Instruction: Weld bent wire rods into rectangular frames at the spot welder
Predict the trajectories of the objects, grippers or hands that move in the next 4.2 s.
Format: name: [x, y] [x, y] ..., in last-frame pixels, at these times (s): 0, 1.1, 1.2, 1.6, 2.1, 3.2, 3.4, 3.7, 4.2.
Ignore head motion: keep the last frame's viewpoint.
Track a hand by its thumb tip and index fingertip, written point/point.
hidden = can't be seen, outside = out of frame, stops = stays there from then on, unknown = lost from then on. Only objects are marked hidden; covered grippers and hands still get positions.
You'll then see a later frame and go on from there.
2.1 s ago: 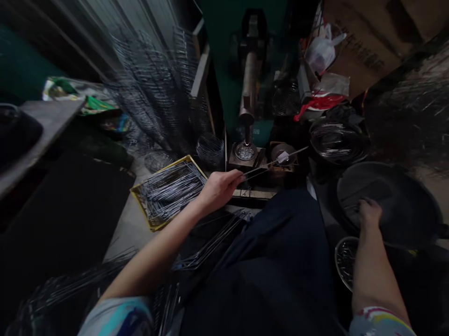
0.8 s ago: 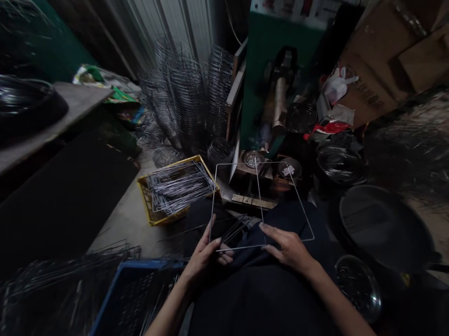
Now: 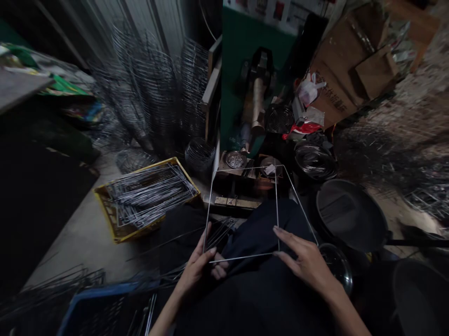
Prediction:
rectangular wire frame: [256, 209] [254, 207] [254, 207] [254, 203] [254, 202] [243, 139] [239, 130] stops
straight wire rod: [276, 207] [255, 204] [255, 203] [255, 200] [254, 199] [244, 139] [241, 129] stops
left hand: [219, 245]/[209, 228] [214, 251]/[201, 229] [215, 251]/[201, 229] [215, 245]/[203, 224] [215, 243]/[202, 221] [217, 167]/[206, 151] [217, 154]/[205, 140] [217, 150]/[207, 138] [216, 149]/[207, 138]
right hand: [279, 251]/[273, 228] [264, 260]/[255, 238] [264, 258]/[256, 237] [263, 253]/[255, 232] [262, 250]/[254, 230] [254, 171]/[256, 155] [253, 158]/[256, 144] [253, 153]/[256, 141] [253, 153]/[255, 142]

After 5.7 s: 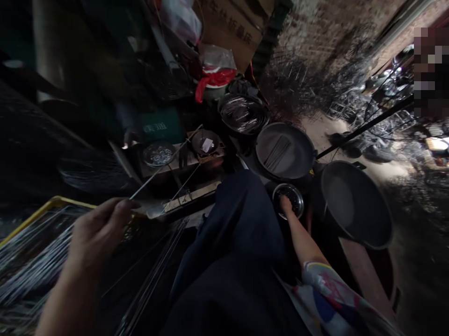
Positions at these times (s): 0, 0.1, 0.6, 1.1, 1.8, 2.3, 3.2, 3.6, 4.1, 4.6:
rectangular wire frame: [172, 177] [176, 174] [155, 186] [153, 175] [110, 166] [102, 165] [103, 165] [99, 167] [97, 168] [109, 144]
small metal piece: hidden hidden hidden [184, 169] [122, 166] [115, 160] [115, 159] [114, 158] [114, 157] [122, 148]
left hand: [135, 201]/[141, 205] [137, 200]/[143, 205] [128, 207]/[137, 212] [134, 187]/[138, 197] [87, 212]/[107, 214] [90, 206]/[109, 210] [92, 203]/[110, 207] [91, 202]/[109, 205] [88, 201]/[106, 204] [90, 187]/[104, 196]
right hand: [276, 198]/[277, 198] [277, 199]/[278, 199] [280, 194]/[281, 195] [181, 170]/[189, 170] [116, 167]/[131, 169] [110, 162]/[128, 163] [112, 157]/[127, 159] [110, 157]/[127, 158] [111, 156]/[127, 158] [119, 147]/[135, 151]

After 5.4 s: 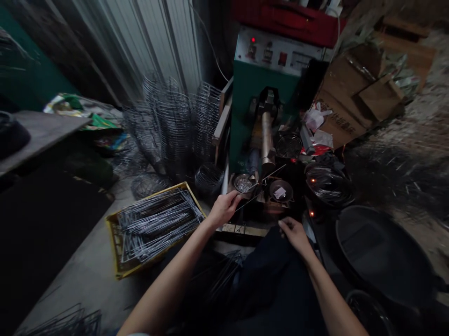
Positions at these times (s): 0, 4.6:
right hand: [279, 222]/[281, 227] [379, 255]/[378, 248]

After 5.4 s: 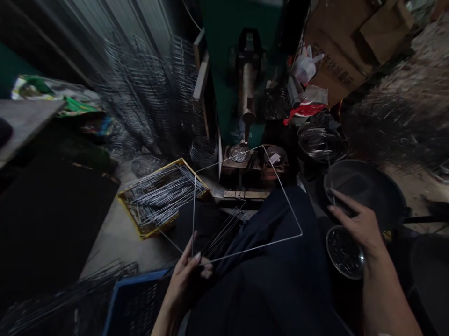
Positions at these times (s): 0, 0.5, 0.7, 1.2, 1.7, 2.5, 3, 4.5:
rectangular wire frame: [240, 202] [237, 200] [252, 200] [262, 206] [282, 201] [277, 191] [290, 193] [252, 195]
straight wire rod: [331, 182] [296, 190] [274, 198] [274, 201] [303, 177] [294, 201] hidden [250, 186]
left hand: [202, 257]/[194, 238] [209, 244]/[199, 226] [228, 245]/[219, 225] [205, 184]/[210, 187] [233, 165]/[237, 169] [254, 203]/[253, 197] [254, 211]/[248, 196] [212, 239]/[208, 221]
right hand: [330, 208]/[331, 192] [296, 222]/[294, 203] [271, 225]/[270, 208] [272, 234]/[270, 218] [309, 188]/[308, 179] [295, 225]/[292, 208] [289, 219]/[283, 207] [262, 240]/[252, 222]

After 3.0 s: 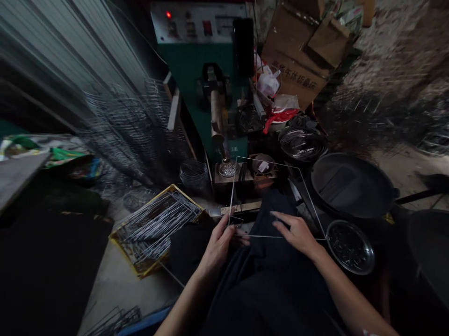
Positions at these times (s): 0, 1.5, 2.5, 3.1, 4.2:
rectangular wire frame: [272, 199] [237, 208] [236, 205] [235, 203] [211, 141]
straight wire rod: hidden [234, 199] [236, 200] [235, 199] [211, 138]
left hand: [238, 225]/[234, 210] [201, 262]/[198, 243] [201, 258]/[199, 241] [202, 252]/[199, 234] [190, 169]/[185, 161]
right hand: [276, 226]/[269, 214] [253, 252]/[240, 236] [254, 247]/[241, 232] [251, 240]/[241, 222] [229, 160]/[227, 148]

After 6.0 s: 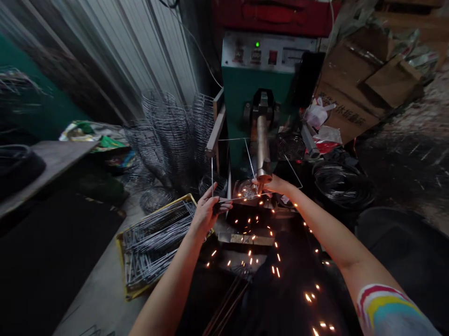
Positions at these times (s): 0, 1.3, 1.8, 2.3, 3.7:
rectangular wire frame: [253, 168] hidden [287, 232] [274, 228] [255, 209]
straight wire rod: [250, 162] hidden [295, 249] [277, 233] hidden
small metal piece: hidden hidden hidden [363, 253] [259, 209]
right hand: [252, 186]/[257, 190] [405, 296]/[400, 289] [405, 335]/[401, 335] [363, 260]/[357, 252] [261, 205]/[261, 212]

